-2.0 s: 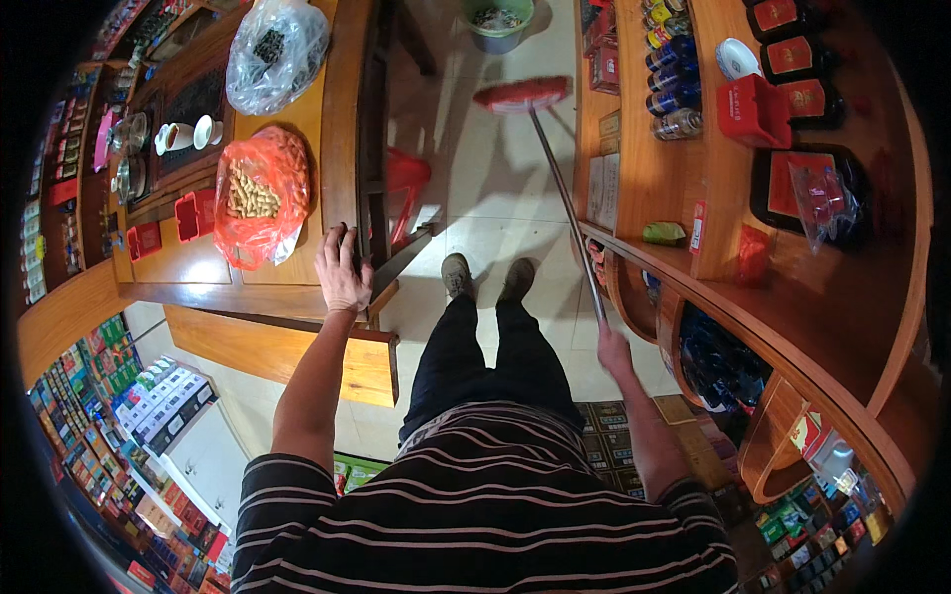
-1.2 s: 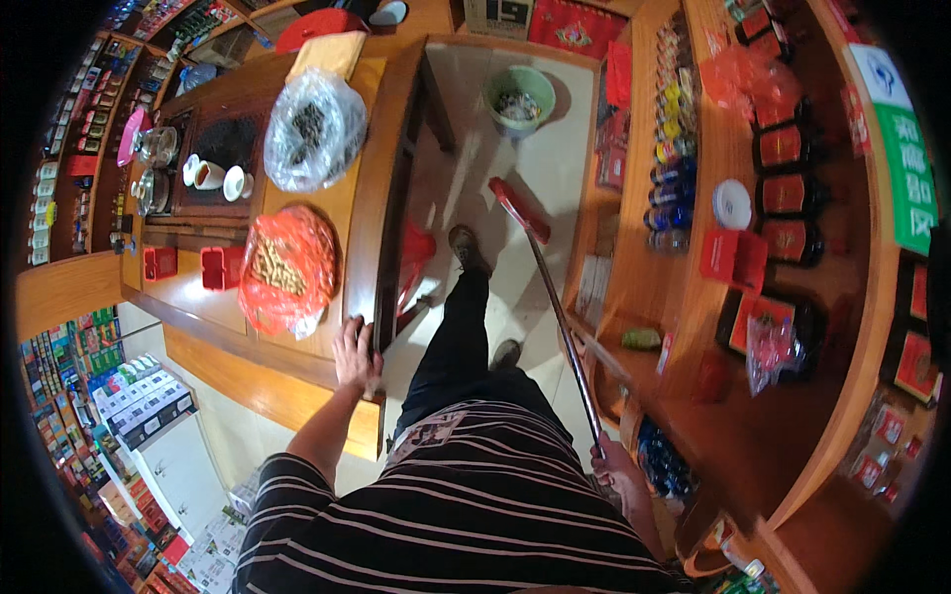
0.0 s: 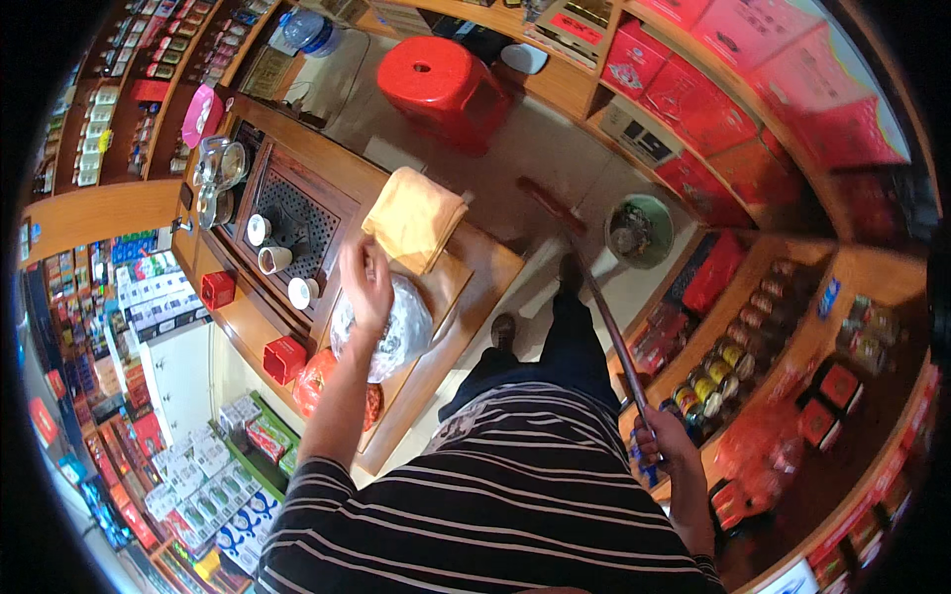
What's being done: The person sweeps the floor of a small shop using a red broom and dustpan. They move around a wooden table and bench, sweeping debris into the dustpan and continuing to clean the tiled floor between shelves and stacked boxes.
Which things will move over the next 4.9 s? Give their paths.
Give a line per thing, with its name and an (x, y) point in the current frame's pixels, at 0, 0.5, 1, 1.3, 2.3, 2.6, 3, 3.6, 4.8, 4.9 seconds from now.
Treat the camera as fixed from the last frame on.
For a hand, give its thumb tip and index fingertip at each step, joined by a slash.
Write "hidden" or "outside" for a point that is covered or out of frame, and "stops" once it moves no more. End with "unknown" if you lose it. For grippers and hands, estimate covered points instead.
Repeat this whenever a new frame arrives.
red broom with metal handle: (590, 282) (529, 179) (469, 139) (577, 212) (590, 232) (515, 135) (607, 167) (642, 178) (647, 339) (655, 332)
red plastic stool: (443, 92) (437, 73) (371, 60) stops
left hand: (379, 255)/(373, 243) (386, 184)/(350, 194) (385, 185)/(351, 192) (388, 186)/(354, 193) (388, 186)/(353, 192) (387, 185)/(353, 192) (388, 183)/(354, 190) (389, 180)/(354, 188) (392, 170)/(362, 182) (391, 170)/(363, 182)
right hand: (645, 404)/(637, 423) (611, 273)/(621, 276) (538, 205)/(545, 210) (670, 327)/(678, 333) (688, 369)/(698, 376) (615, 222)/(624, 227) (719, 263)/(729, 260) (710, 272)/(715, 300) (656, 470)/(657, 485) (668, 459)/(673, 472)

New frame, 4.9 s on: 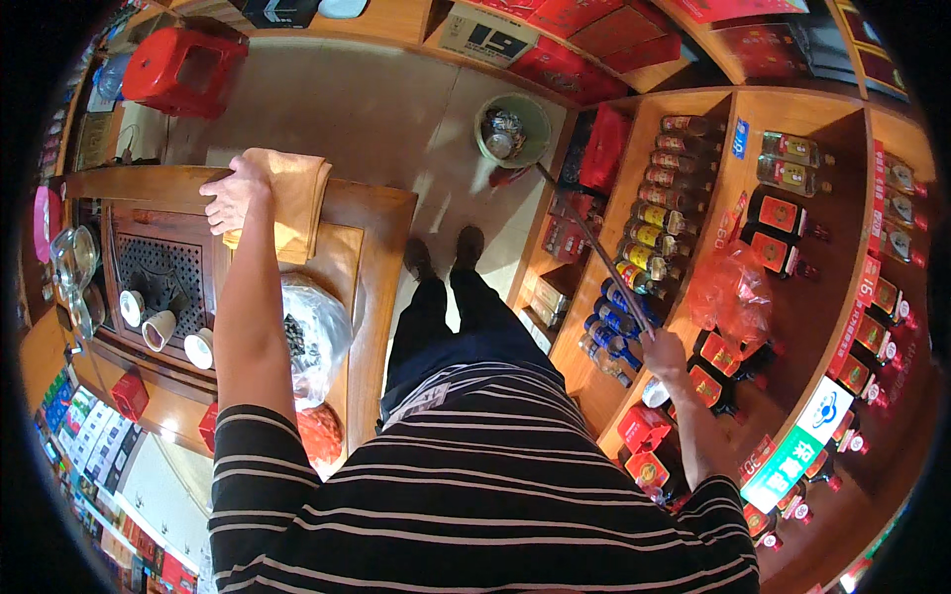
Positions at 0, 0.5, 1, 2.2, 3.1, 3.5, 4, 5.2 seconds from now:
red broom with metal handle: (574, 220) (528, 159) (564, 189) (530, 212) (492, 283) (520, 348) (513, 277) (520, 301)
green waste basket: (511, 131) (433, 89) (412, 77) (412, 77) (412, 77) (412, 77) hidden hidden
left hand: (233, 165)/(208, 194) (230, 166)/(209, 195) (229, 168)/(208, 196) (276, 254)/(251, 229) (379, 410)/(382, 391) (386, 412)/(390, 395) (388, 408)/(387, 404) (395, 526)/(395, 522)
right hand: (644, 336)/(653, 347) (619, 266)/(628, 281) (609, 302)/(608, 322) (553, 342)/(552, 357) (533, 383)/(537, 389) (549, 450)/(546, 463) (516, 363)/(517, 372) (508, 352)/(505, 356)

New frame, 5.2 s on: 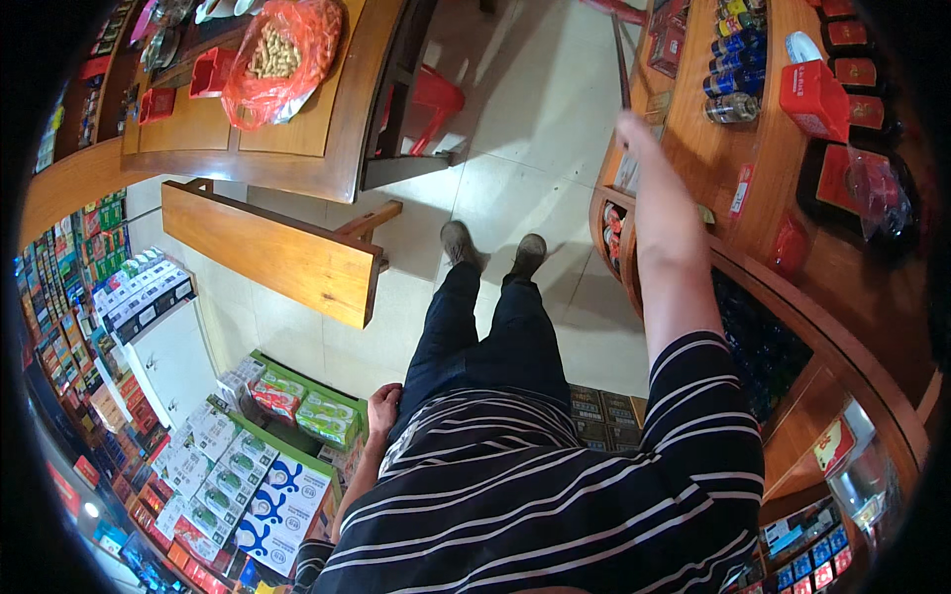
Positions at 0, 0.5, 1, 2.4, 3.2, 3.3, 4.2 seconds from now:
red broom with metal handle: (620, 52) (550, 275) (513, 178) (557, 236) (545, 342) (560, 337) (476, 308)
left hand: (396, 387)/(400, 383) (395, 357)/(399, 354) (391, 368)/(396, 364) (382, 377)/(389, 375) (376, 362)/(382, 360) (371, 357)/(377, 355) (301, 363)/(307, 364)
right hand: (613, 132)/(609, 143) (553, 413)/(552, 423) (557, 310)/(561, 328) (617, 393)/(613, 404) (550, 488)/(553, 494) (555, 484)/(553, 493) (467, 387)/(458, 401)

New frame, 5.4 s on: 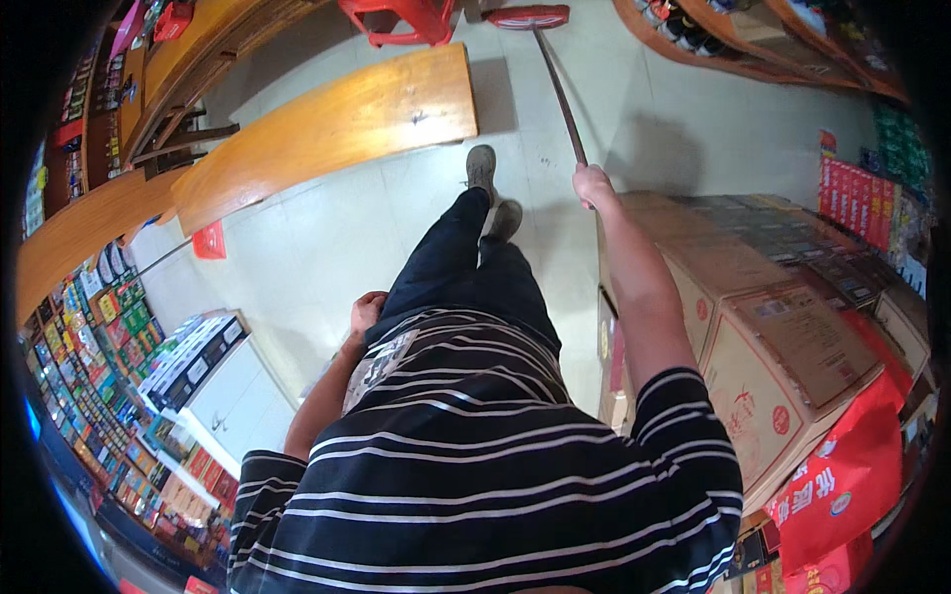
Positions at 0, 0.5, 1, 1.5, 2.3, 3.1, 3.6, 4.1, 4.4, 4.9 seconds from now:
red broom with metal handle: (554, 77) (555, 244) (503, 257) (381, 247) (530, 254) (381, 277) (308, 286) (252, 318) (278, 321) (296, 335)
red long-handled dustpan: (207, 242) (207, 242) (207, 242) (207, 242) (207, 242) (207, 242) (207, 242) (207, 242) (199, 241) (205, 268)
left hand: (382, 297)/(388, 296) (378, 309)/(380, 309) (365, 324)/(371, 323) (380, 367)/(386, 363) (384, 385)/(388, 383) (278, 361)/(282, 357) (152, 321)/(143, 309) (133, 291)/(132, 278) (142, 292)/(141, 288) (152, 322)/(152, 320)
right hand: (578, 175)/(579, 195) (605, 383)/(610, 392) (578, 363)/(593, 368) (499, 308)/(522, 309) (647, 334)/(667, 335) (392, 322)/(391, 324) (315, 326)/(310, 334) (255, 385)/(255, 387) (268, 406)/(274, 398) (275, 385)/(273, 389)

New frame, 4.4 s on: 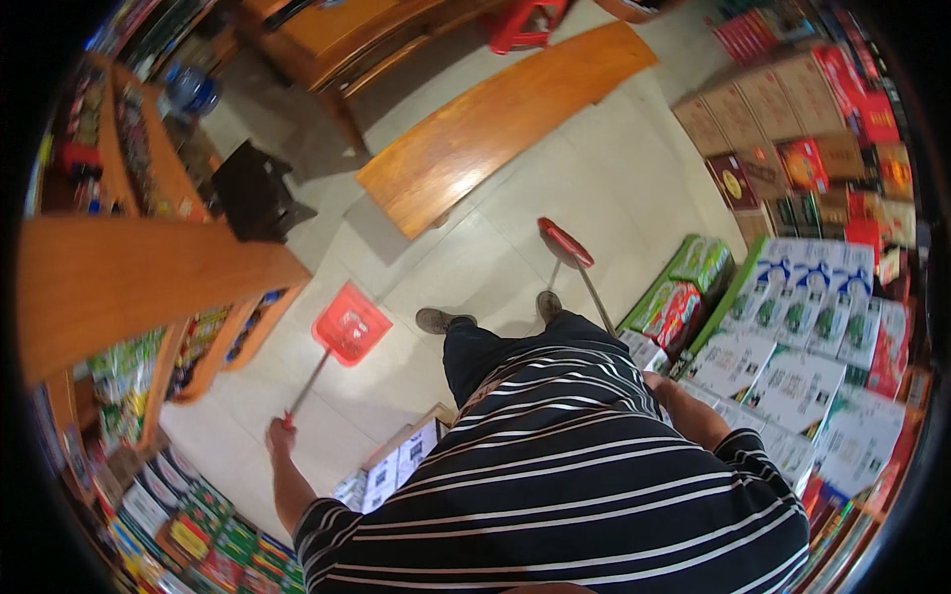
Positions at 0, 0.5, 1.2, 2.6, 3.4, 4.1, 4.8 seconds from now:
red broom with metal handle: (588, 285) (626, 269) (697, 179) (708, 136) (714, 101) (732, 134) (730, 148)
red long-handled dustpan: (349, 325) (396, 332) (558, 214) (640, 154) (641, 155) (630, 154) (614, 153)
left hand: (291, 427)/(284, 423) (368, 440)/(366, 438) (576, 265)/(571, 263) (711, 148)/(703, 146) (718, 153)/(710, 149) (712, 145)/(704, 139) (690, 136)/(682, 130)
right hand: (635, 395)/(629, 384) (628, 361)/(624, 373) (691, 231)/(689, 237) (743, 195)/(742, 199) (751, 146)/(754, 156) (783, 181)/(785, 192) (767, 185)/(774, 193)

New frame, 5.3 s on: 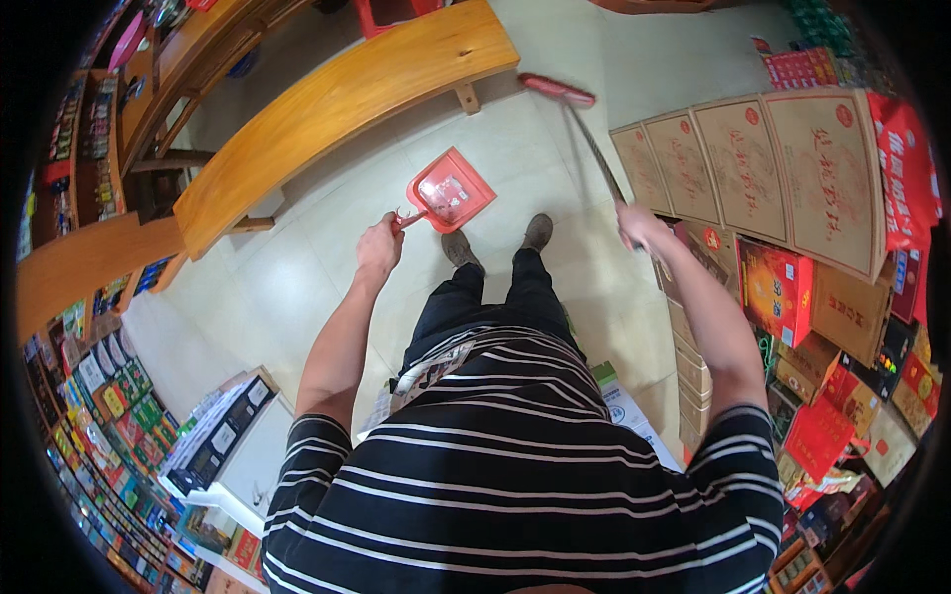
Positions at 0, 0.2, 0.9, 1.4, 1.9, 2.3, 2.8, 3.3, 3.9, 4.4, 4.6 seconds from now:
red broom with metal handle: (584, 132) (561, 149) (538, 219) (539, 238) (348, 338) (281, 336) (287, 306) (263, 372) (292, 450) (341, 507) (374, 534)
red long-handled dustpan: (449, 190) (439, 195) (427, 206) (362, 275) (323, 376) (312, 401) (300, 406) (286, 445) (316, 506) (362, 531) (381, 534)
left hand: (399, 235)/(394, 220) (392, 246)/(385, 232) (380, 259)/(372, 244) (381, 369)/(373, 370) (389, 413)/(383, 417) (377, 432)/(374, 438) (358, 432)/(364, 437) (324, 440)/(333, 440) (324, 486)/(337, 488) (342, 510)/(356, 508) (359, 518)/(372, 517)
right hand: (614, 209)/(620, 231) (574, 258)/(580, 255) (661, 331)/(662, 348) (557, 269)/(566, 270) (358, 320)/(361, 319) (318, 289)/(323, 300) (319, 229)/(332, 221) (232, 307)/(230, 293) (245, 411)/(237, 402) (306, 481)/(301, 478) (347, 514)/(343, 513)

